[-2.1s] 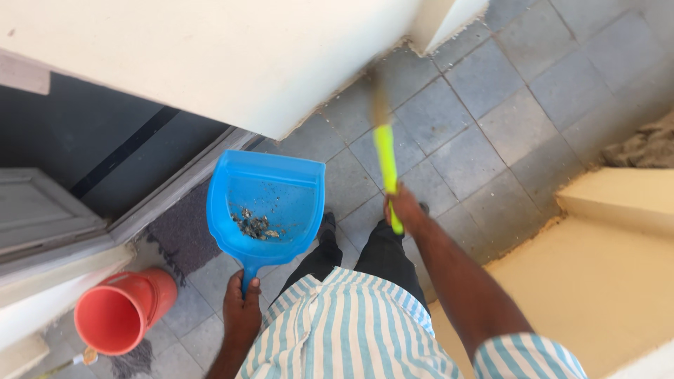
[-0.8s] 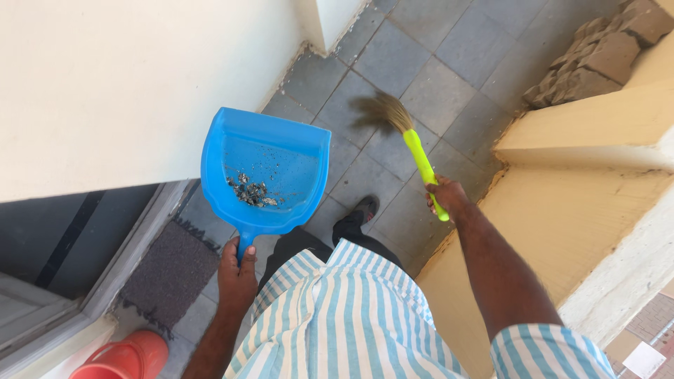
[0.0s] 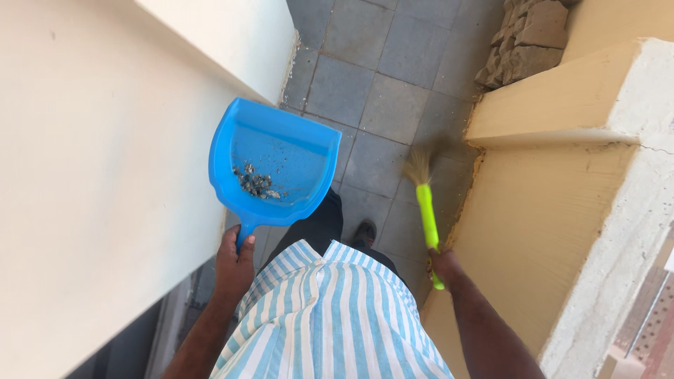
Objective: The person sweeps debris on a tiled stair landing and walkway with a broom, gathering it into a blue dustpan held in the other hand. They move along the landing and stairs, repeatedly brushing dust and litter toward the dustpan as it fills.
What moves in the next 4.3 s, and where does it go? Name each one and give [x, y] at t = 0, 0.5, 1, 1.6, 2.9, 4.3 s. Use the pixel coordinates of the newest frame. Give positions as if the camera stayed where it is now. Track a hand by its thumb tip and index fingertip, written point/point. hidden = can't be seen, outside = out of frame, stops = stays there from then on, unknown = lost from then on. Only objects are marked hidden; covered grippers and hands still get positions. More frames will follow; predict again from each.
blue plastic dustpan: [273, 166] [266, 134] [260, 137] [276, 142] [332, 125] [358, 299]
grass broom with neon green handle: [427, 208] [358, 172] [386, 121] [415, 98] [404, 122] [411, 226]
left hand: [251, 237]/[247, 229] [238, 202]/[233, 194] [243, 205]/[238, 198] [297, 212]/[287, 210] [366, 190]/[352, 191] [416, 324]/[408, 330]
right hand: [427, 248]/[427, 249] [359, 201]/[359, 205] [400, 186]/[403, 183] [443, 141]/[441, 136] [426, 131]/[424, 135] [455, 205]/[453, 204]

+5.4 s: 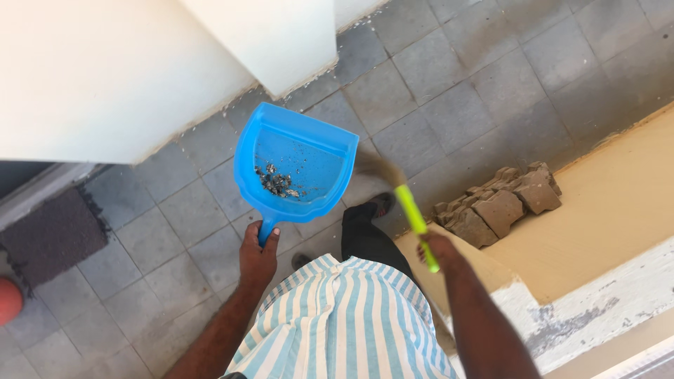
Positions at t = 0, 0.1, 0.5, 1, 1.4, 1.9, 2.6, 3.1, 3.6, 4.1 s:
blue plastic dustpan: [294, 165] [307, 152] [344, 115] [380, 55] [406, 12] outside outside [378, 8] [399, 11] outside
grass broom with neon green handle: [409, 205] [434, 185] [435, 190] [480, 170] [460, 166] [439, 95] [412, 75] [433, 51] [445, 22] [537, 24]
left hand: [276, 230]/[267, 225] [289, 219]/[280, 214] [319, 178]/[310, 173] [344, 110]/[334, 105] [360, 57]/[352, 54] [337, 45]/[327, 46] [333, 41]/[322, 44] [378, 67]/[364, 72] [412, 70]/[397, 77] [418, 53]/[403, 58]
right hand: [421, 231]/[418, 232] [442, 215]/[440, 217] [462, 236]/[461, 226] [454, 236]/[470, 227] [442, 210]/[454, 207] [438, 128]/[435, 133] [433, 103]/[436, 99] [447, 61]/[440, 56] [469, 63]/[464, 56] [548, 57]/[544, 62]

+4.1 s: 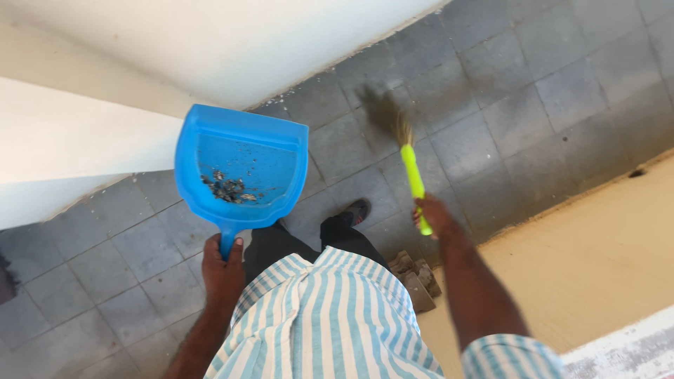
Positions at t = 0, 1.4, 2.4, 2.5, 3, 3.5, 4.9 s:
blue plastic dustpan: [241, 171] [371, 74] [477, 20] [489, 33] [559, 38] [535, 37] [358, 62]
grass broom with neon green handle: [411, 164] [461, 250] [502, 239] [492, 227] [584, 224] [586, 194] [498, 57]
left hand: [239, 242]/[231, 238] [329, 132]/[320, 124] [415, 52]/[407, 44] [423, 62]/[415, 53] [503, 74]/[491, 67] [494, 88]/[479, 82] [376, 131]/[362, 135]
right hand: [415, 199]/[415, 200] [423, 266]/[422, 272] [476, 236]/[461, 242] [483, 231]/[466, 233] [535, 235]/[548, 238] [548, 215]/[552, 215] [540, 123]/[528, 113]

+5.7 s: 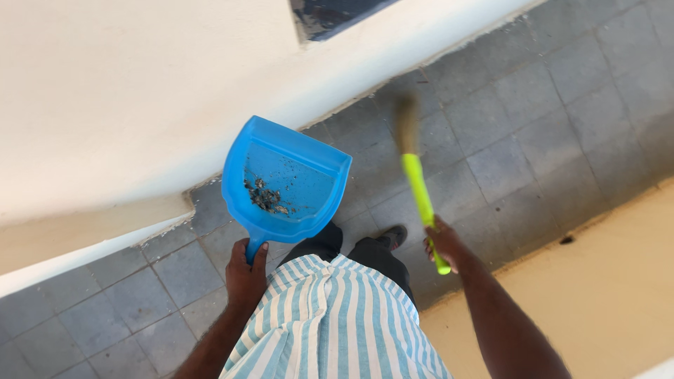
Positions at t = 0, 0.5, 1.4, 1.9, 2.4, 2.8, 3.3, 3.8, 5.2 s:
blue plastic dustpan: [283, 182] [297, 187] [375, 175] [408, 147] [421, 106] [382, 107] [389, 110] [415, 100] [566, 75]
grass broom with neon green handle: [415, 177] [401, 217] [496, 207] [470, 221] [470, 150] [461, 126] [438, 149] [466, 130] [654, 177]
left hand: [264, 246]/[255, 244] [289, 255]/[279, 256] [365, 244]/[352, 243] [389, 206]/[375, 204] [392, 161]/[379, 158] [365, 164]/[352, 165] [374, 167]/[361, 167] [396, 155]/[382, 153] [547, 128]/[528, 128]
right hand: [426, 228]/[425, 222] [409, 246]/[406, 242] [495, 254]/[495, 247] [464, 241]/[463, 248] [492, 211]/[486, 199] [465, 164]/[459, 162] [462, 174]/[459, 168] [489, 174]/[484, 168] [628, 239]/[636, 228]

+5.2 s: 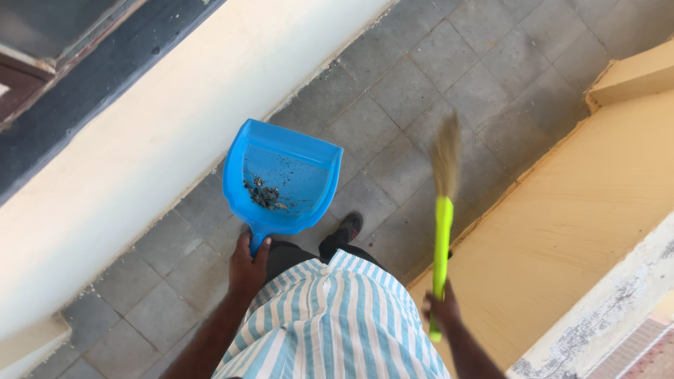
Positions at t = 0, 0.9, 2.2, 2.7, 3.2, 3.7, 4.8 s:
blue plastic dustpan: [281, 180] [286, 182] [285, 101] [301, 96] [345, 78] [358, 94] [368, 116]
grass broom with neon green handle: [443, 221] [431, 191] [383, 94] [359, 79] [384, 148] [417, 155] [457, 120]
left hand: [268, 241]/[258, 240] [273, 248]/[263, 247] [258, 158]/[249, 158] [276, 147]/[266, 148] [310, 125]/[300, 126] [351, 154]/[339, 155] [384, 175]/[370, 180]
right hand: [426, 293]/[440, 274] [418, 237]/[421, 240] [383, 140]/[384, 137] [349, 124]/[349, 126] [386, 173]/[384, 178] [446, 181]/[442, 182] [493, 166]/[486, 149]

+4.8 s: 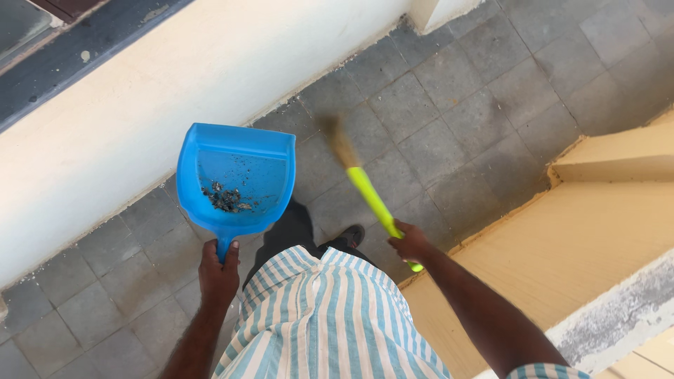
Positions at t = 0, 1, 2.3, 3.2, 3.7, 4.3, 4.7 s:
blue plastic dustpan: [235, 182] [284, 83] [337, 51] [430, 54] [439, 47] [430, 19] outside
grass broom with neon green handle: [364, 186] [376, 70] [392, 134] [506, 155] [474, 122] [481, 42] [505, 41]
left hand: [236, 244]/[227, 245] [261, 141]/[253, 143] [307, 99]/[300, 101] [416, 106]/[403, 109] [430, 103]/[415, 106] [425, 77]/[411, 81] [466, 17]/[453, 21]
right hand: [388, 240]/[391, 220] [370, 97]/[372, 100] [413, 173]/[418, 166] [514, 187]/[512, 186] [501, 156]/[498, 148] [490, 74]/[485, 75] [515, 81]/[512, 77]

